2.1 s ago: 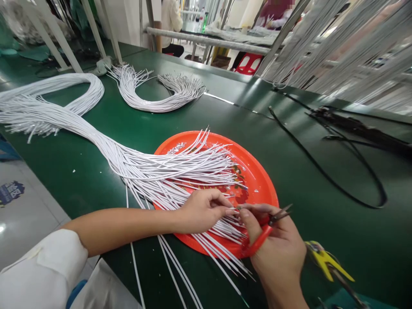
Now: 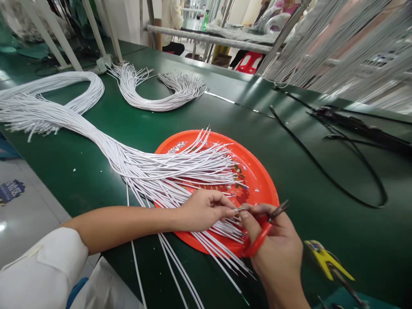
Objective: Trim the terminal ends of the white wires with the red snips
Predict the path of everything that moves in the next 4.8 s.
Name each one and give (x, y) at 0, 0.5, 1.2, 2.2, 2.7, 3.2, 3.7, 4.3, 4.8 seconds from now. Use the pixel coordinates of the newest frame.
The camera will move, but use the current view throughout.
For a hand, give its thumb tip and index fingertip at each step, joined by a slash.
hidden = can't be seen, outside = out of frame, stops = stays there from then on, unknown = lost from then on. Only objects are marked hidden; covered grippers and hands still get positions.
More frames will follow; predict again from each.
red-handled snips: (267, 226) (271, 230) (256, 233) (260, 236) (261, 236) (288, 244) (248, 222) stops
white wire: (236, 210) (235, 206) (236, 208) (234, 205) (235, 209) (234, 204) (230, 199) (231, 203) (231, 203)
left hand: (237, 214)/(234, 214) (237, 210)/(232, 209) (235, 212)/(234, 214) (231, 207)/(232, 211) (230, 213)/(236, 218) (228, 204)/(230, 209) (227, 200)/(233, 200) (231, 206)/(234, 207) (228, 206)/(234, 209)
right hand: (241, 210)/(253, 211) (240, 212)/(257, 208) (238, 212)/(248, 215) (236, 215)/(248, 213) (240, 213)/(244, 218) (249, 217)/(261, 222) (239, 213)/(245, 205) (244, 215)/(244, 206) (246, 217)/(245, 208)

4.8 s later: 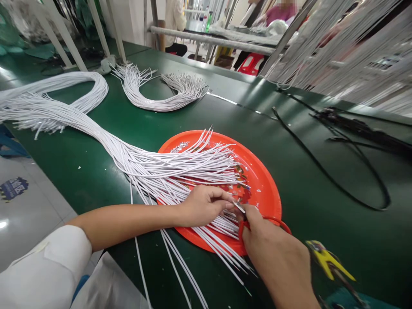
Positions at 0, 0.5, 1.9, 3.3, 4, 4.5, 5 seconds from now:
red-handled snips: (250, 221) (248, 220) (276, 224) (266, 209) (261, 207) (266, 209) (264, 214)
white wire: (234, 203) (235, 202) (230, 191) hidden hidden hidden hidden
left hand: (231, 205)/(237, 208) (233, 204)/(236, 205) (225, 198)/(231, 199) (222, 177)/(223, 178) (231, 196)/(228, 201) (230, 195)/(236, 188) (233, 197)/(237, 195)
right hand: (249, 216)/(247, 208) (245, 214)/(245, 205) (260, 203)/(270, 203) (253, 200)/(259, 196) (244, 194)/(248, 192) (244, 192)/(254, 194) (243, 197)/(253, 198)

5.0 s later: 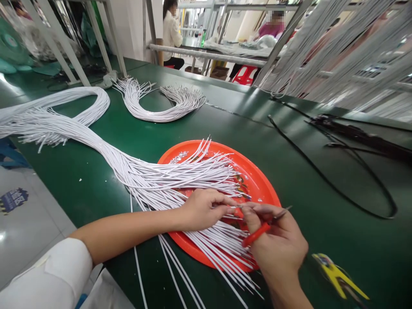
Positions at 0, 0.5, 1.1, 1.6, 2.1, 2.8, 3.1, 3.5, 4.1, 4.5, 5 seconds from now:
red-handled snips: (265, 227) (255, 227) (259, 226) (263, 223) (238, 224) (235, 224) (236, 224) (237, 224) (263, 224) (256, 222) (260, 221)
left hand: (234, 209)/(238, 206) (230, 212)/(235, 217) (229, 207)/(232, 210) (230, 205)/(234, 206) (229, 204)/(234, 205) (228, 206)/(231, 209) (227, 205)/(229, 209) (227, 202)/(229, 206) stops
right hand: (243, 209)/(253, 210) (240, 213)/(241, 210) (242, 209)/(250, 213) (243, 206)/(250, 208) (225, 212)/(228, 213) (224, 212)/(229, 219) (224, 212)/(226, 214) (226, 209)/(228, 209) (239, 204)/(248, 203) (237, 205)/(245, 209) (237, 206)/(249, 204)

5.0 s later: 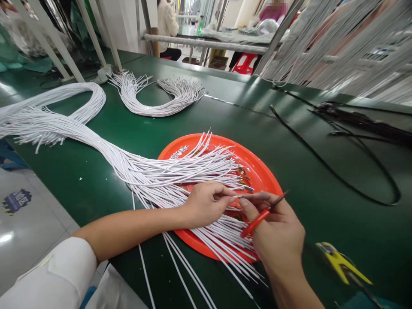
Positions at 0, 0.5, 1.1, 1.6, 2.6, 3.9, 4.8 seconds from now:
red-handled snips: (264, 214) (253, 215) (258, 215) (253, 215) (268, 216) (247, 222) (261, 221)
white wire: (235, 197) (236, 200) (236, 202) (235, 202) (238, 202) (233, 207) (238, 209)
left hand: (233, 198)/(235, 199) (232, 200)/(233, 205) (232, 201)/(233, 207) (232, 200)/(229, 211) (234, 202)/(236, 204) (231, 214)/(227, 217) (234, 209)/(237, 211)
right hand: (240, 199)/(253, 197) (241, 202)/(248, 203) (237, 203)/(249, 203) (242, 204)/(247, 200) (245, 200)/(254, 197) (245, 220)/(238, 213) (248, 209)/(248, 207)

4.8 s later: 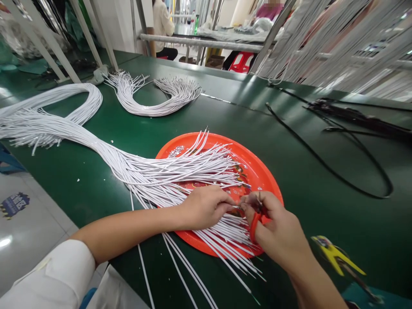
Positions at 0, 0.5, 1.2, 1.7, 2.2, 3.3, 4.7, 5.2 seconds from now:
red-handled snips: (257, 217) (260, 218) (241, 215) (236, 214) (236, 215) (236, 214) (260, 211) (249, 213)
white wire: (235, 206) (234, 205) (232, 189) (231, 193) stops
left hand: (231, 206)/(234, 208) (231, 206)/(234, 208) (229, 190)/(233, 187) (229, 195)/(232, 196) stops
right hand: (245, 205)/(245, 204) (244, 204)/(243, 203) (227, 205)/(233, 210) (224, 204)/(227, 206) (225, 203)/(229, 209) (222, 201)/(225, 205) (237, 193)/(248, 191) (237, 197)/(243, 196)

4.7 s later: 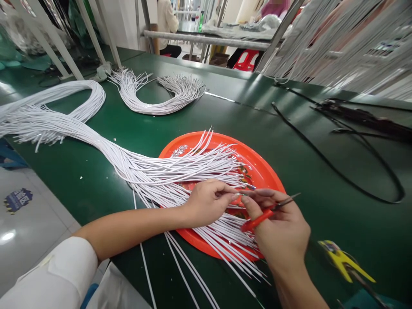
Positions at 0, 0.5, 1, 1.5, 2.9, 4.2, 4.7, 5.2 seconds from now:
red-handled snips: (267, 214) (255, 215) (258, 216) (275, 210) (248, 208) (283, 207) stops
left hand: (235, 195)/(238, 196) (234, 195)/(237, 198) (231, 200)/(237, 202) (234, 191)/(237, 192) (232, 193)/(236, 194) (226, 201)/(225, 200) (224, 206)/(220, 202) (224, 211)/(218, 208)
right hand: (243, 195)/(254, 193) (243, 199)/(248, 198) (251, 218)/(236, 207) (262, 193)/(273, 197) (248, 206)/(247, 194) (271, 188)/(275, 187) stops

